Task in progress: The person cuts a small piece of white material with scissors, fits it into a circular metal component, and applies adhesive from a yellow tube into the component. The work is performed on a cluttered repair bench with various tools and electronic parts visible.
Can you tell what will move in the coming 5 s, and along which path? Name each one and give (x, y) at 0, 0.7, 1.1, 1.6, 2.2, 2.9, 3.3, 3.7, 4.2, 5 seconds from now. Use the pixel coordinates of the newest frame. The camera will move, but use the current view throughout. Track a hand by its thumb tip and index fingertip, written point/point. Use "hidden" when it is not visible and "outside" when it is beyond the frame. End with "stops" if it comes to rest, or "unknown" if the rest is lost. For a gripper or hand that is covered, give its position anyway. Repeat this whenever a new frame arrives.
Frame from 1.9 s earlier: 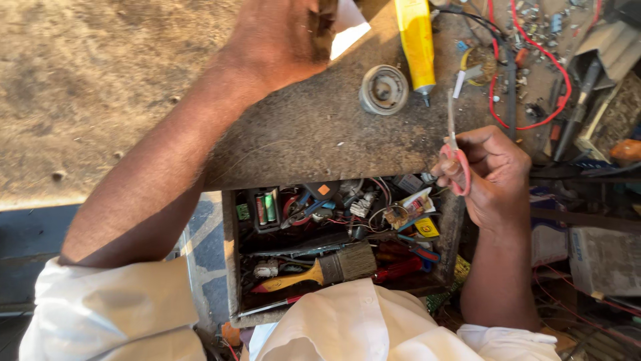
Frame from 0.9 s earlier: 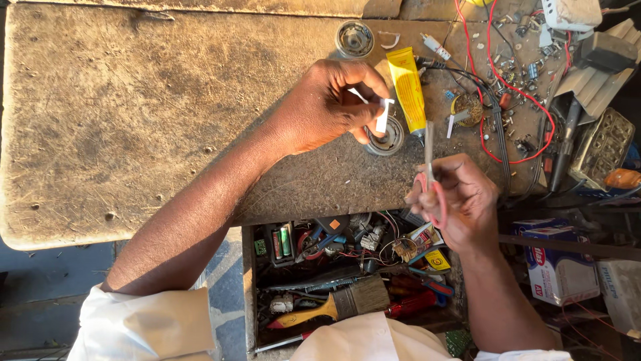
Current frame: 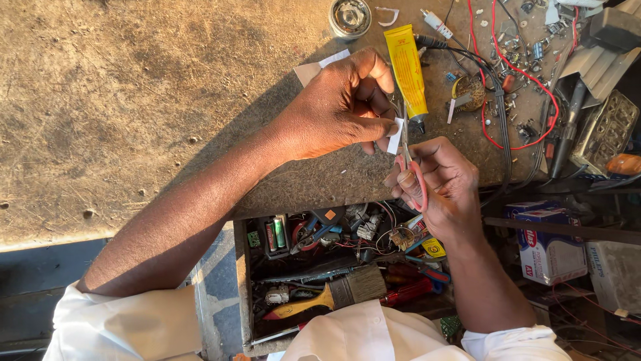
small scissors with red handles: (408, 160) (475, 166) (473, 157) (472, 148) (454, 133) (454, 133) (454, 133) (454, 133) hidden hidden
small white paper strip: (396, 135) (385, 107) (380, 113) (378, 112) (386, 120) (469, 116) (476, 122) (462, 117) (429, 123) (411, 124)
left hand: (393, 126)/(385, 97) (379, 96)/(393, 90) (376, 100)/(387, 93) (375, 98)/(382, 92) (381, 109)/(387, 103) (364, 154)/(393, 79) (398, 170)/(430, 170) (372, 159)/(404, 93) (374, 157)/(400, 82) (390, 174)/(400, 86)
right hand: (403, 171)/(405, 160) (474, 172)/(488, 158) (482, 172)/(487, 156) (480, 162)/(489, 152) (451, 143)/(455, 122) (467, 112)/(492, 100) (472, 122)/(497, 114) (465, 117)/(477, 106) (440, 116)/(441, 109) (414, 112)/(417, 104)

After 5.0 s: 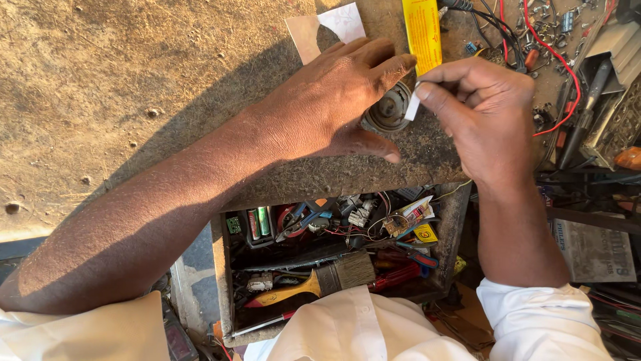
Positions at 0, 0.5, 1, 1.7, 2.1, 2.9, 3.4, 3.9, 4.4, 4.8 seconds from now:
small white paper strip: (415, 102) (411, 101) (410, 106) (406, 110) (404, 120) (405, 110) stops
left hand: (388, 158)/(409, 57) (395, 112)/(417, 62) (387, 107)/(419, 70) (392, 116)/(411, 97) (389, 125)/(408, 119) (389, 127)/(401, 121) (385, 123)/(399, 117) (380, 107)/(403, 101) stops
right hand: (420, 88)/(425, 78) (421, 85)/(426, 78) (418, 89)/(422, 82) (412, 93)/(420, 87) (415, 95)/(419, 89) (410, 131)/(419, 91) (404, 131)/(414, 95) stops

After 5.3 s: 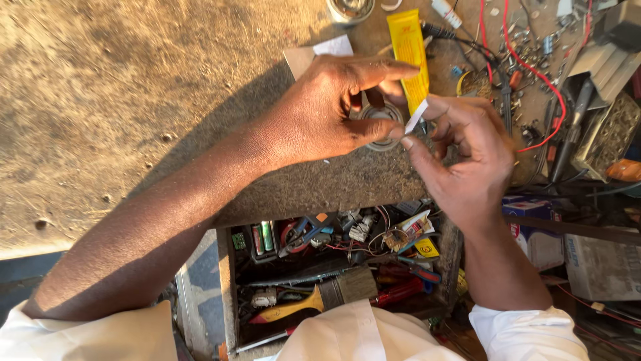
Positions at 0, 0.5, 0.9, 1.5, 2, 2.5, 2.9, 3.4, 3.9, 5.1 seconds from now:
small scissors with red handles: hidden hidden hidden (486, 167) (486, 167) (463, 149) (465, 149) (517, 164) (435, 149) (420, 146)
small white paper strip: (416, 116) (406, 115) (414, 115) (410, 107) (406, 104) (391, 82) (389, 87) (394, 88) (410, 87) (411, 98)
left hand: (391, 135)/(411, 78) (394, 124)/(395, 111) (405, 119)/(415, 96) (399, 112)/(403, 89) (396, 107)/(404, 84) (378, 79)/(384, 80) (380, 82)/(392, 74) (386, 92)/(396, 67) (397, 89)/(405, 56) (400, 100)/(406, 67)
right hand: (406, 138)/(429, 105) (396, 132)/(414, 104) (405, 125)/(414, 110) (409, 118)/(416, 107) (410, 117)/(413, 106) (478, 161)/(487, 144) (480, 168)/(481, 143) (486, 181)/(498, 148) (420, 164)/(429, 118) (407, 161)/(411, 120)

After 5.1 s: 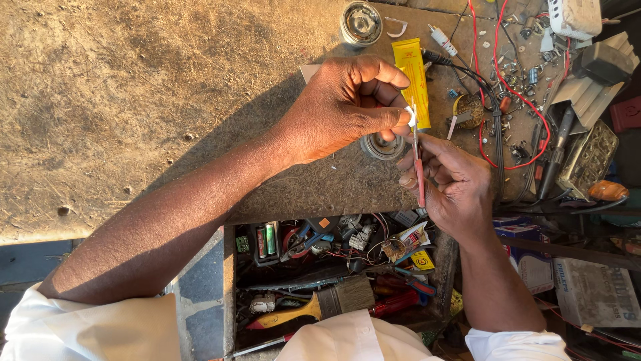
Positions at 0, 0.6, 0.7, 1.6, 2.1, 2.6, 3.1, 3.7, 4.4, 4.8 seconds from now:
small scissors with red handles: (418, 160) (419, 161) (421, 160) (474, 153) (470, 161) (447, 142) hidden hidden hidden hidden
small white paper strip: (411, 115) (410, 117) (410, 118) (409, 113) (404, 117) (402, 120) (400, 118) (392, 120) (414, 130) (412, 126)
left hand: (401, 116)/(406, 88) (401, 115)/(399, 93) (401, 115)/(399, 93) (402, 114)/(410, 106) (397, 115)/(414, 106) (396, 134)/(415, 114) (398, 131)/(410, 113) (390, 134)/(410, 105) (405, 124)/(416, 112) (396, 122)/(398, 109)
right hand: (405, 175)/(409, 136) (412, 172)/(412, 141) (412, 172)/(412, 141) (458, 163)/(460, 135) (466, 168)/(483, 166) (442, 148)/(457, 122) (403, 132)/(416, 116) (402, 129)/(405, 120) (426, 126)/(429, 125) (423, 132)/(430, 119)

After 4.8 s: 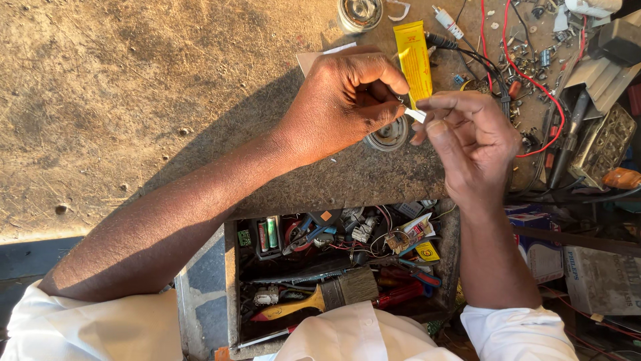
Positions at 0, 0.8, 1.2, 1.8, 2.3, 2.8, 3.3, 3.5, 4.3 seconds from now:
small white paper strip: (416, 115) (402, 129) (402, 129) (401, 132) (401, 131) (401, 132) (407, 132) (399, 135) (397, 110)
left hand: (399, 111)/(401, 97) (388, 124)/(399, 110) (396, 147)/(402, 118) (395, 147)/(401, 117) (394, 143)/(400, 116) (392, 147)/(398, 117) (403, 135)/(416, 90) (395, 133)/(413, 94) (391, 106)/(406, 98)
right hand: (428, 120)/(435, 107) (413, 116)/(413, 108) (411, 120)/(411, 110) (406, 119)/(411, 108) (407, 116)/(415, 106) (405, 117)/(415, 106) (424, 119)/(437, 105) (419, 123)/(433, 108) (476, 175)/(494, 147)

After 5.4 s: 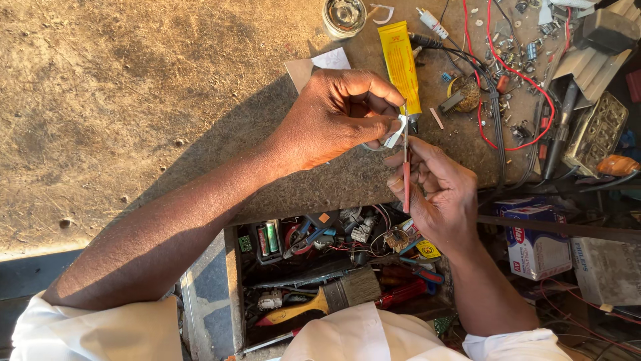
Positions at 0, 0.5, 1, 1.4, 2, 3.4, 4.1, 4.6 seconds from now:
small scissors with red handles: (407, 162) (404, 162) (409, 162) (410, 174) (403, 165) (414, 165) (481, 148) (469, 165)
small white paper strip: (397, 131) (394, 133) (394, 131) (394, 113) (401, 114) (395, 106) (398, 109) (390, 119)
left hand: (391, 125)/(400, 106) (392, 124)/(392, 104) (390, 123)/(395, 105) (384, 109)/(403, 97) (395, 112)/(399, 99) (393, 111)/(397, 97) (389, 101)/(400, 86) (393, 106)/(400, 95)
right hand: (397, 175)/(401, 138) (394, 177)/(399, 139) (402, 176)/(402, 147) (396, 185)/(399, 153) (396, 176)/(390, 145) (401, 174)/(401, 145) (481, 156)/(497, 148) (454, 130)/(460, 107)

